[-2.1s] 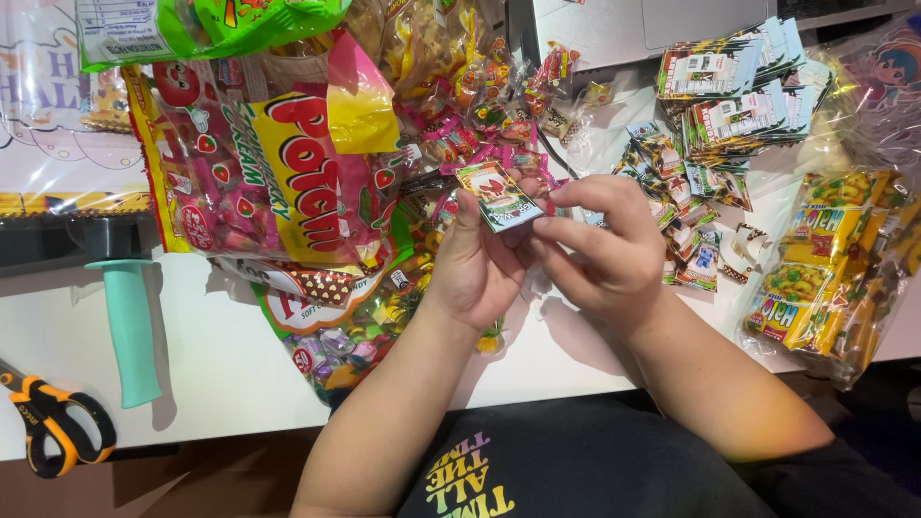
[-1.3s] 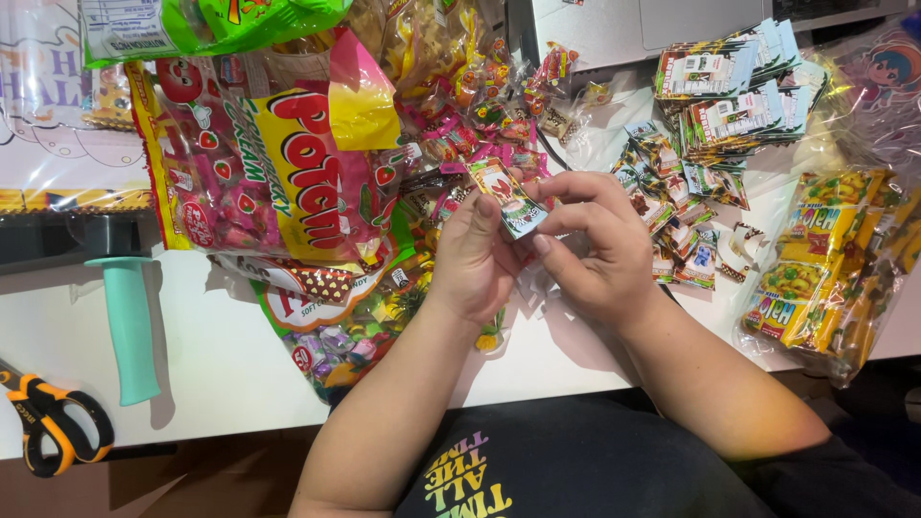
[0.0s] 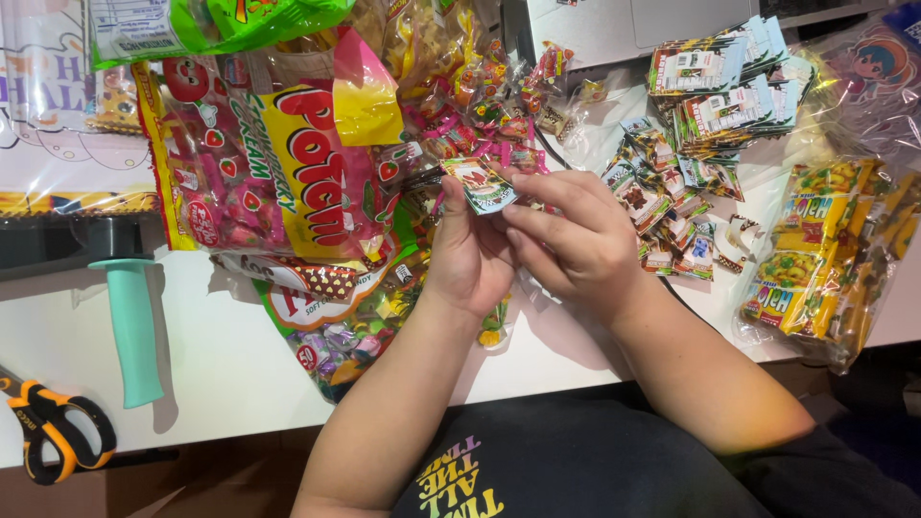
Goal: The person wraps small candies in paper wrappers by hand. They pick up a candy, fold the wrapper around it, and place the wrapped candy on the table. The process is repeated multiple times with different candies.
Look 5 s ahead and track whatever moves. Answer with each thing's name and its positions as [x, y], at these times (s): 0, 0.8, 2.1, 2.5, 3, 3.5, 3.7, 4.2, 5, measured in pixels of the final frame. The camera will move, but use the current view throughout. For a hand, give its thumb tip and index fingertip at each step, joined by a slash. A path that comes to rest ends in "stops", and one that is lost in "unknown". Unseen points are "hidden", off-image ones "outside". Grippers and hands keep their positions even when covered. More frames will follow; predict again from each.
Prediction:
small printed paper wrapper: [479, 184] [477, 188] [473, 182] [493, 170] [529, 212] [533, 216] [533, 215] [535, 235] [534, 231]
left hand: [445, 179]/[496, 163] [446, 176]/[504, 168] [529, 218]/[540, 197] [491, 188]/[487, 170] [543, 264]/[537, 179] [547, 270]/[544, 187] [548, 271]/[542, 189] [549, 282]/[550, 217] [537, 276]/[551, 201]
right hand: [511, 224]/[501, 212] [513, 230]/[504, 216] [536, 206]/[525, 193] [547, 177]/[543, 168] [556, 215]/[553, 196] [551, 217]/[547, 214] [556, 219]/[545, 217] [554, 224]/[557, 230] [524, 252]/[548, 240]

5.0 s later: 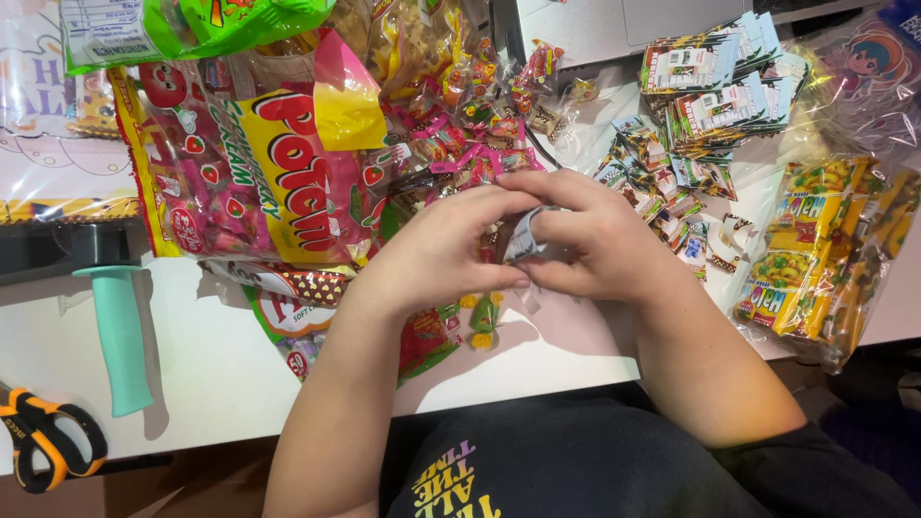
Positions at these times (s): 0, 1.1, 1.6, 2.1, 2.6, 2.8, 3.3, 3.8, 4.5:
small printed paper wrapper: [524, 236] [501, 206] [507, 229] [508, 204] [513, 240] [502, 256] [500, 248] [506, 241] [512, 218]
cream candy with brown checkered ends: [481, 239] [481, 239] [481, 239] [563, 176] [562, 219] [555, 226] [531, 229] hidden hidden
left hand: [528, 279]/[542, 203] [520, 234]/[508, 174] [515, 233]/[508, 201] [498, 212]/[520, 190] [499, 229]/[530, 229] [495, 235]/[528, 250] [497, 224]/[529, 233] [500, 222]/[531, 220] [505, 240]/[525, 190]
right hand: [515, 256]/[539, 244] [528, 222]/[526, 199] [513, 205]/[521, 205] [616, 145]/[618, 153] [591, 188]/[602, 189] [580, 214]/[598, 214] [541, 223]/[563, 226] [509, 264]/[521, 242] [546, 239]/[536, 212]

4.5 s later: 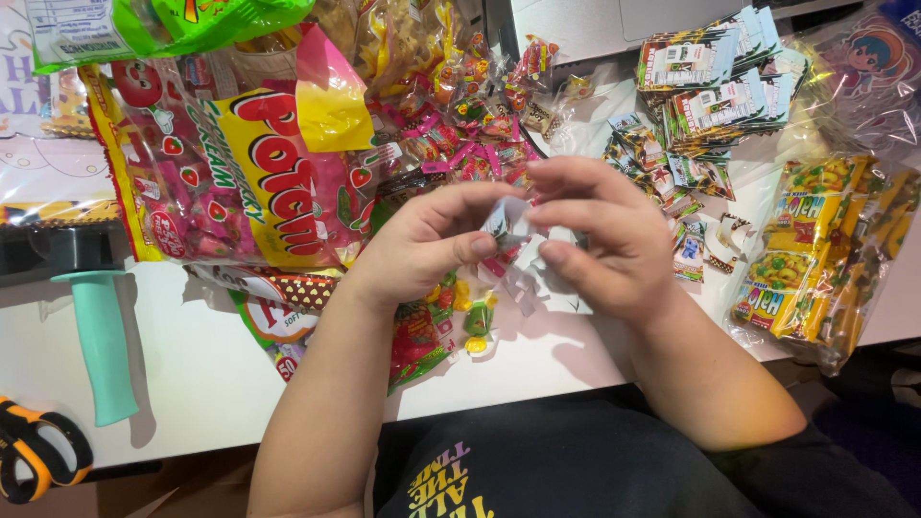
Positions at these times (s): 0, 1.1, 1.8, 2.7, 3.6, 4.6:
small printed paper wrapper: [504, 224] [527, 221] [532, 221] [445, 167] [501, 210] [520, 203]
left hand: [498, 245]/[517, 194] [522, 225]/[531, 205] [536, 231]/[541, 210] [423, 166]/[426, 109] [480, 199]/[499, 142] [504, 202]/[502, 156]
right hand: [539, 245]/[528, 218] [532, 210]/[530, 206] [544, 207]/[544, 216] [540, 260]/[522, 249] [517, 231]/[506, 190] [514, 208]/[518, 185]

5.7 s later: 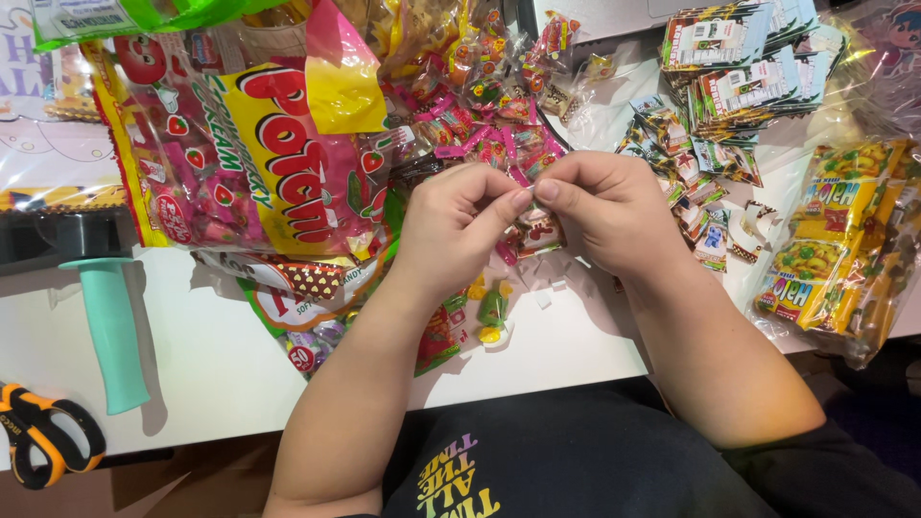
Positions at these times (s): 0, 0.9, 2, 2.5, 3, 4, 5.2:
small printed paper wrapper: [537, 223] [549, 212] [507, 146] [528, 187] [537, 158] [689, 148] [670, 130]
left hand: [524, 190]/[524, 203] [523, 187]/[522, 205] [465, 151]/[477, 171] [486, 157]/[489, 174] [481, 163]/[482, 183] [465, 157]/[475, 195] [491, 170]/[494, 182]
right hand: [535, 191]/[530, 203] [548, 175]/[543, 180] [550, 179]/[576, 106] [545, 199]/[566, 121] [563, 184]/[559, 170] [747, 157]/[721, 135] [738, 46]/[765, 25]

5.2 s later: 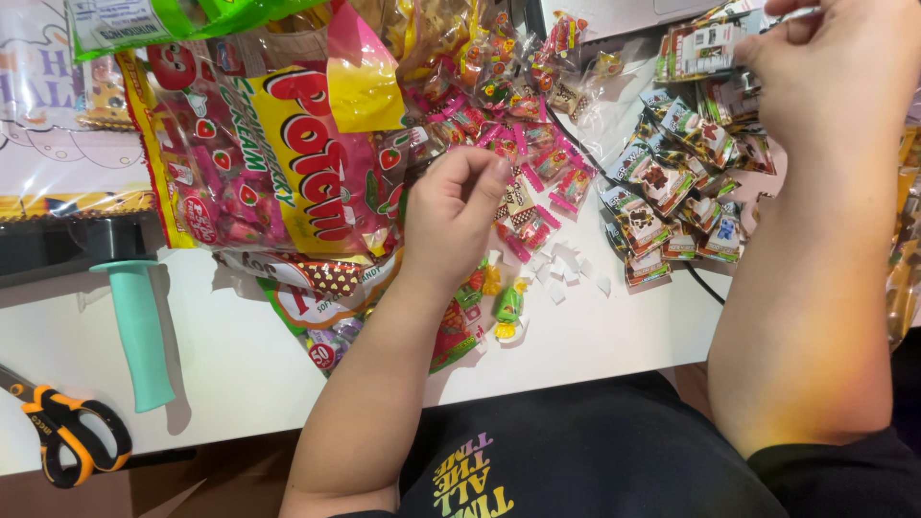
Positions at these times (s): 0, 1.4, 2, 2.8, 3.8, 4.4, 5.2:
small printed paper wrapper: [705, 49] [536, 169] [531, 171] [523, 192] [520, 194] [525, 217] [537, 207]
left hand: [502, 165]/[504, 178] [544, 202]/[527, 137] [524, 200]/[515, 135] [510, 177]/[519, 158] [545, 235]/[526, 166] [557, 250]/[542, 189] [551, 243]/[549, 184]
right hand: [741, 41]/[767, 20] [560, 202]/[558, 139] [533, 206]/[543, 136] [518, 228]/[531, 161] [547, 211]/[544, 174] [567, 208]/[555, 216] [546, 228]/[584, 226]

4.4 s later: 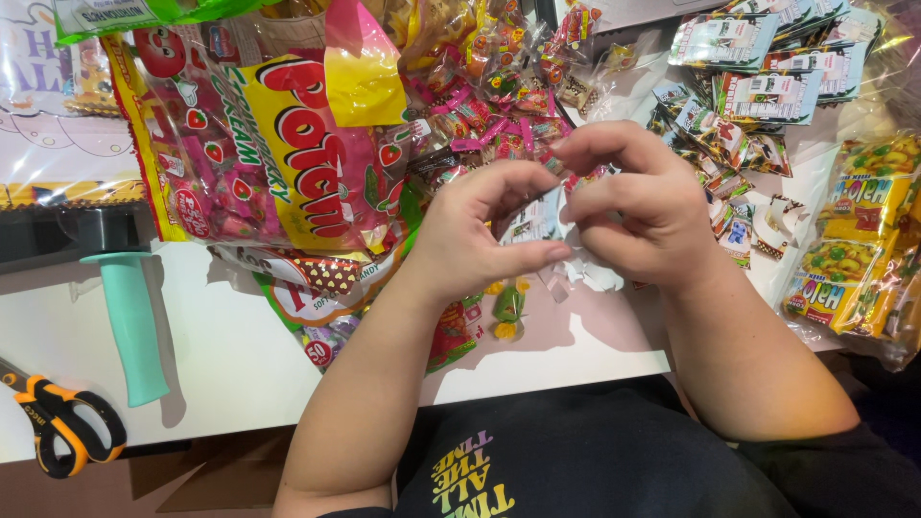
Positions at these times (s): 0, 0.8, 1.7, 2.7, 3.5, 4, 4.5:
small printed paper wrapper: [534, 220] [547, 210] [498, 171] [534, 182] [523, 170] [530, 177] [542, 218]
green candy in clear wrap: [502, 83] [502, 83] [501, 84] [550, 98] [562, 143] [565, 142] [574, 183]
left hand: [565, 253]/[552, 189] [559, 245]/[558, 183] [500, 208]/[517, 161] [540, 215]/[532, 157] [538, 187]/[520, 143] [545, 197]/[535, 152] [523, 207]/[554, 234]
right hand: [577, 210]/[564, 218] [554, 230]/[594, 229] [504, 116]/[506, 51] [556, 100]/[559, 89] [579, 132]/[605, 133] [581, 139]/[608, 98] [600, 193]/[616, 147]

